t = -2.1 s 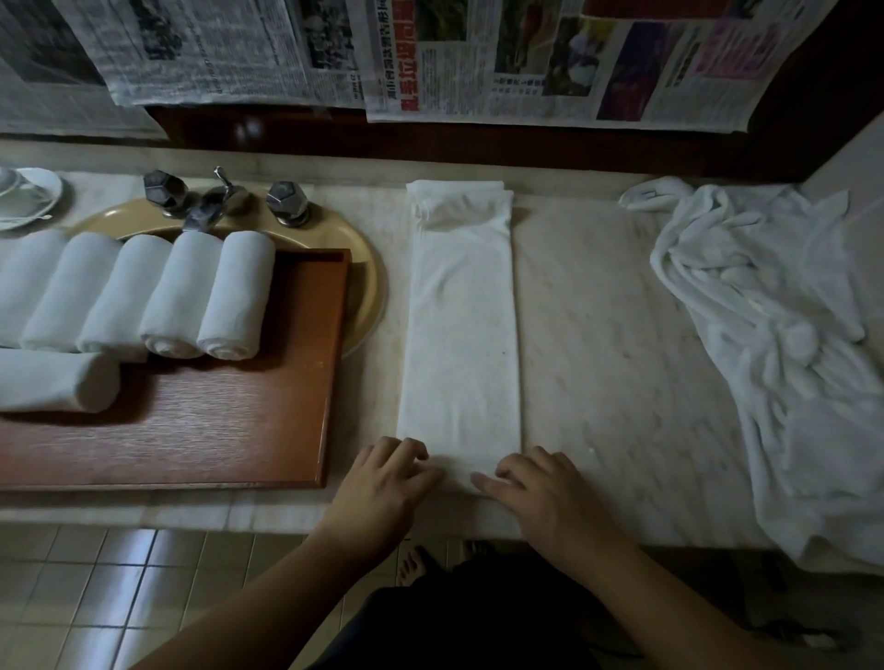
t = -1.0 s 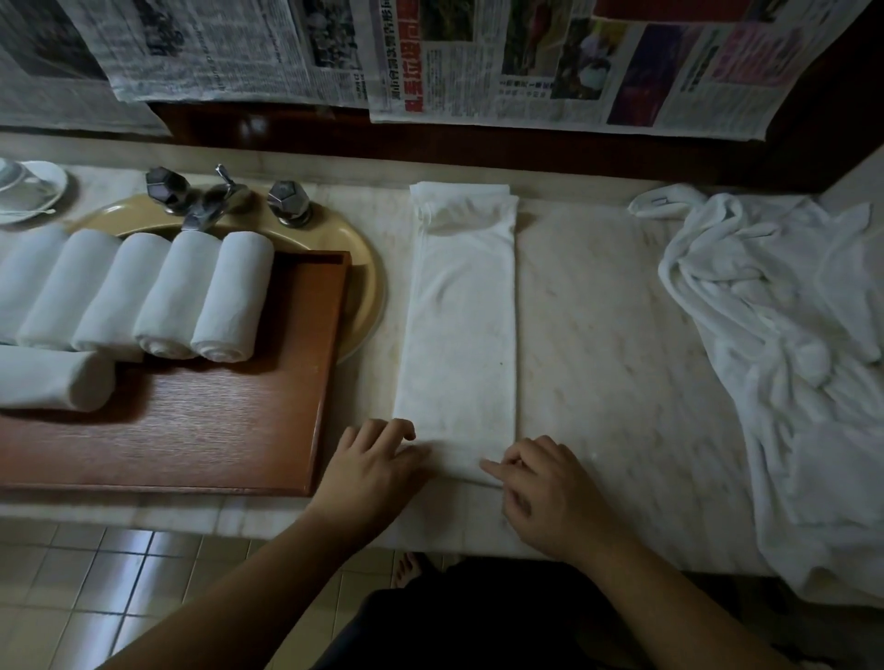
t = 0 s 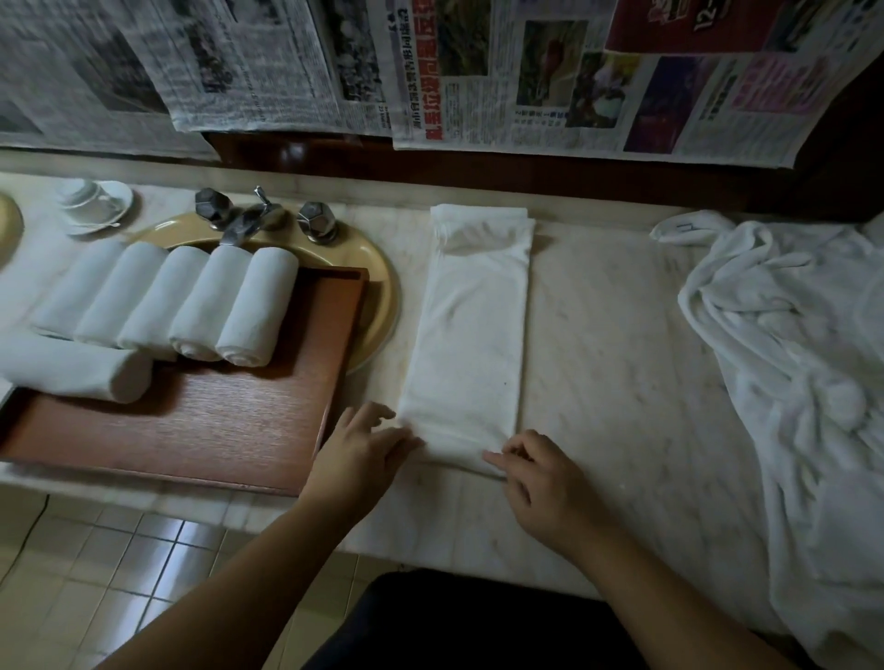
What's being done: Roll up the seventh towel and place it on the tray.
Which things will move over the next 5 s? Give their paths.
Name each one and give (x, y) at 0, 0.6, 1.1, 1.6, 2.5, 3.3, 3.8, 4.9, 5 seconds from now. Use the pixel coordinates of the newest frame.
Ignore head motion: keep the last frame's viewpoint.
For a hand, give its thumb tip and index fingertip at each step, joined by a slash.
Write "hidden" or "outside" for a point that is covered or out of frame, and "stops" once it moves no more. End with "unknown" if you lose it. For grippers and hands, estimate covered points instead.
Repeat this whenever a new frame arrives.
white hand towel: (468, 341) (468, 331) (468, 326) (470, 316) (468, 306) (472, 303) (470, 326) (461, 338) (461, 337)
left hand: (414, 441)/(406, 435) (394, 426)/(415, 400) (398, 424)/(420, 407) (411, 386)/(420, 376) (415, 375)/(422, 359) (419, 383)/(419, 356) (422, 406)/(427, 393) (418, 409)/(416, 398) (421, 409)/(418, 406)
right hand: (513, 472)/(488, 452) (503, 448)/(497, 428) (499, 445)/(495, 427) (502, 419)/(504, 398) (505, 399)/(506, 379) (517, 409)/(504, 371) (513, 434)/(509, 411) (505, 417)/(507, 414) (506, 415)/(512, 407)

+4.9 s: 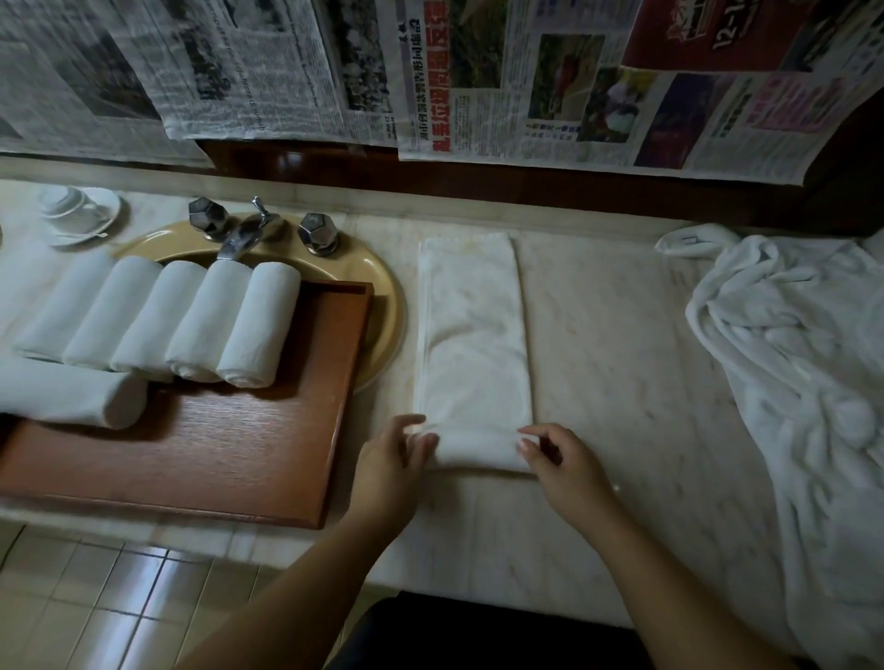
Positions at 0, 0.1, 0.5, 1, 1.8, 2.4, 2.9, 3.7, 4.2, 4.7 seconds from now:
white hand towel: (474, 358) (473, 356) (474, 356) (474, 346) (470, 342) (480, 380) (481, 374) (478, 405) (482, 409) (481, 398)
left hand: (431, 433)/(428, 420) (434, 432)/(430, 428) (437, 453)/(429, 424) (435, 410)/(431, 410) (447, 390)/(424, 390) (433, 431)/(435, 424) (441, 454)/(454, 424) (440, 447)/(439, 431) (439, 479)/(437, 434) (444, 436)/(436, 409)
right hand: (520, 439)/(521, 435) (519, 435)/(526, 428) (516, 465)/(518, 431) (518, 418)/(522, 416) (522, 396)/(523, 390) (523, 452)/(521, 430) (531, 467)/(509, 432) (515, 451)/(519, 446) (514, 485)/(524, 441) (520, 446)/(519, 428)

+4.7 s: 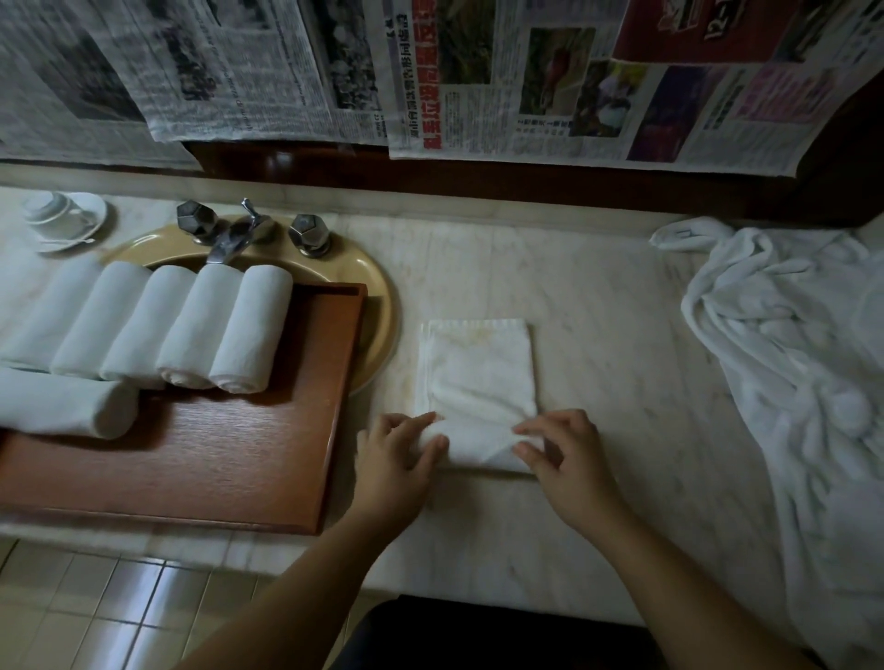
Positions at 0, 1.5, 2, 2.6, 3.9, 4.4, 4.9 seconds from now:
white hand towel: (478, 398) (484, 403) (486, 392) (486, 385) (484, 425) (492, 430) (492, 409)
left hand: (441, 438)/(433, 410) (444, 428)/(435, 393) (441, 378)/(437, 375) (451, 422)/(454, 381) (449, 401)/(440, 393) (450, 444)/(444, 399) (459, 390)/(448, 378)
right hand: (518, 445)/(517, 427) (520, 445)/(524, 412) (523, 394)/(526, 392) (506, 434)/(511, 391) (510, 422)/(518, 404) (519, 454)/(533, 413) (529, 402)/(529, 391)

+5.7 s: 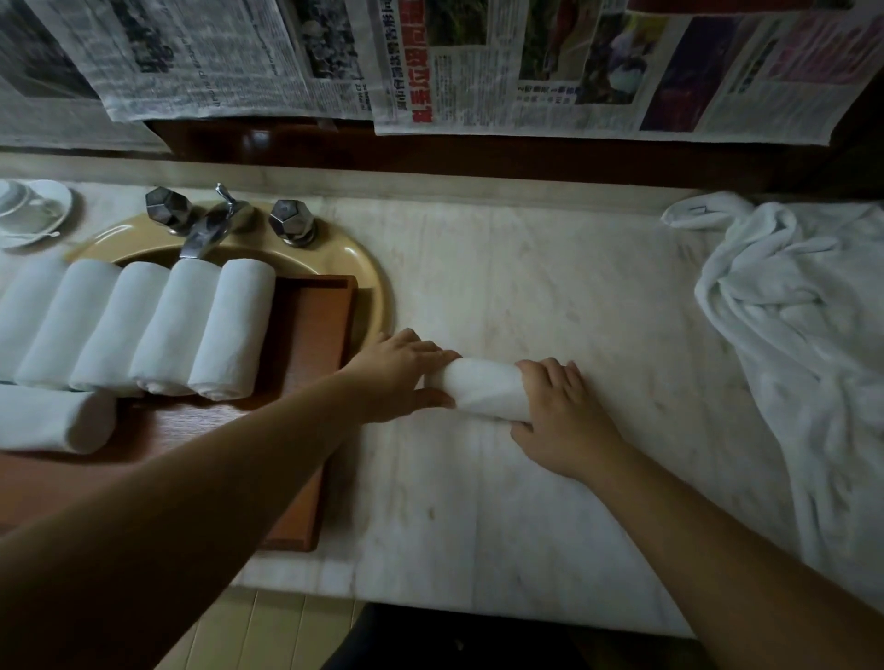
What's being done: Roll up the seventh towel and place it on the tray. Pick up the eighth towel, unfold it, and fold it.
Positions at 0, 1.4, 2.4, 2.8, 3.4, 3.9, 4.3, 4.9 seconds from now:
white hand towel: (486, 388) (263, 422) (231, 414) (226, 406) stops
left hand: (456, 397)/(456, 353) (92, 445)/(111, 417) (98, 424)/(115, 436) (52, 399)/(116, 435) (95, 431)/(121, 440) (201, 460)/(194, 472) (633, 472)/(613, 476) outside
right hand: (516, 424)/(520, 370) (239, 459)/(248, 441) (175, 428)/(247, 397) (172, 416)/(248, 395) (182, 432)/(248, 405) (324, 411)/(350, 384) (709, 447)/(739, 413) outside

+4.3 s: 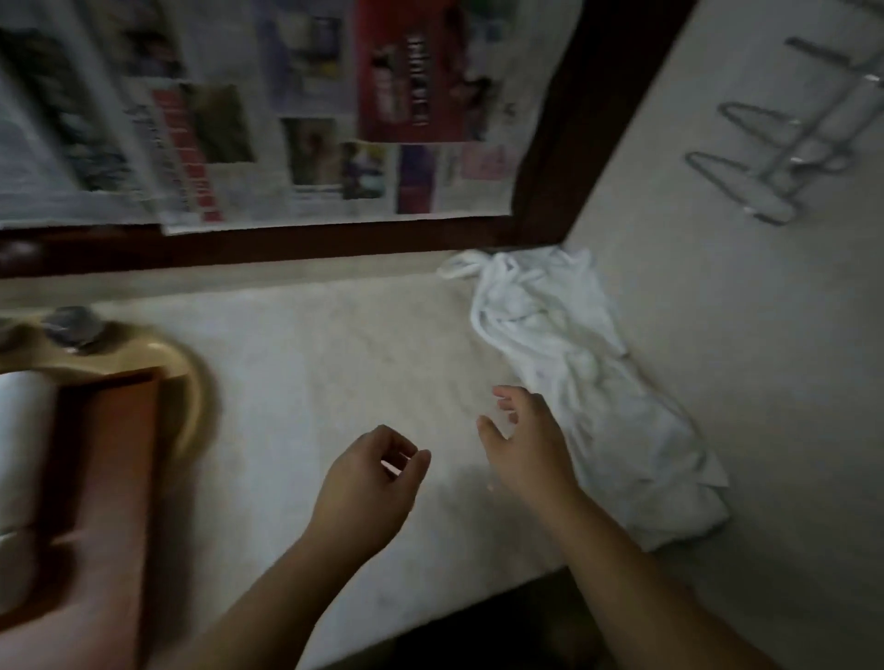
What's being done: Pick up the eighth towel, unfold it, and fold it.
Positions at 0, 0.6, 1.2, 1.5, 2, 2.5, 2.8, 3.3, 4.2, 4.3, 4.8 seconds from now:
white hand towel: hidden (628, 415) (637, 425) (635, 429) (650, 432) (683, 329) (655, 329) (683, 385) hidden hidden outside
left hand: (427, 448)/(415, 457) (639, 467)/(626, 443) (635, 478)/(629, 454) (627, 463)/(625, 460) (646, 440)/(628, 430) (737, 247)/(710, 247) outside unknown
right hand: (481, 417)/(493, 388) (646, 476)/(642, 440) (646, 476)/(642, 462) (641, 483)/(643, 466) (663, 442)/(658, 438) (780, 251)/(765, 225) outside/(883, 30) unknown

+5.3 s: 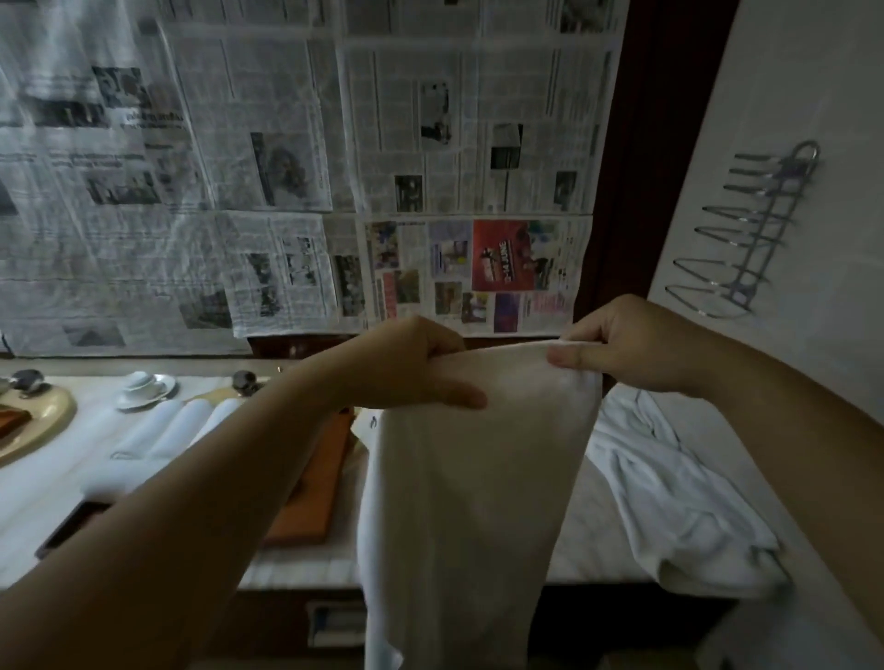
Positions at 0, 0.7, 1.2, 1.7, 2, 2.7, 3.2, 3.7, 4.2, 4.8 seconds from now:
white hand towel: (470, 497) (494, 517) (505, 502) (487, 494) (474, 476) (468, 452) (469, 456) (442, 430) (440, 450) (439, 470)
left hand: (487, 393)/(460, 387) (399, 422)/(385, 418) (410, 428)/(394, 433) (409, 431)/(403, 435) (406, 387)/(402, 393) (414, 372)/(399, 384) (550, 438)/(522, 453) (472, 420)/(478, 432) (432, 454)/(425, 465) (421, 521)/(419, 525)
right hand: (545, 350)/(545, 369) (594, 404)/(591, 412) (581, 431)/(587, 439) (551, 437)/(565, 439) (521, 388)/(529, 395) (511, 383)/(516, 390) (511, 371)/(514, 378) (485, 347)/(485, 355) (422, 414)/(421, 399) (421, 418)/(423, 399)

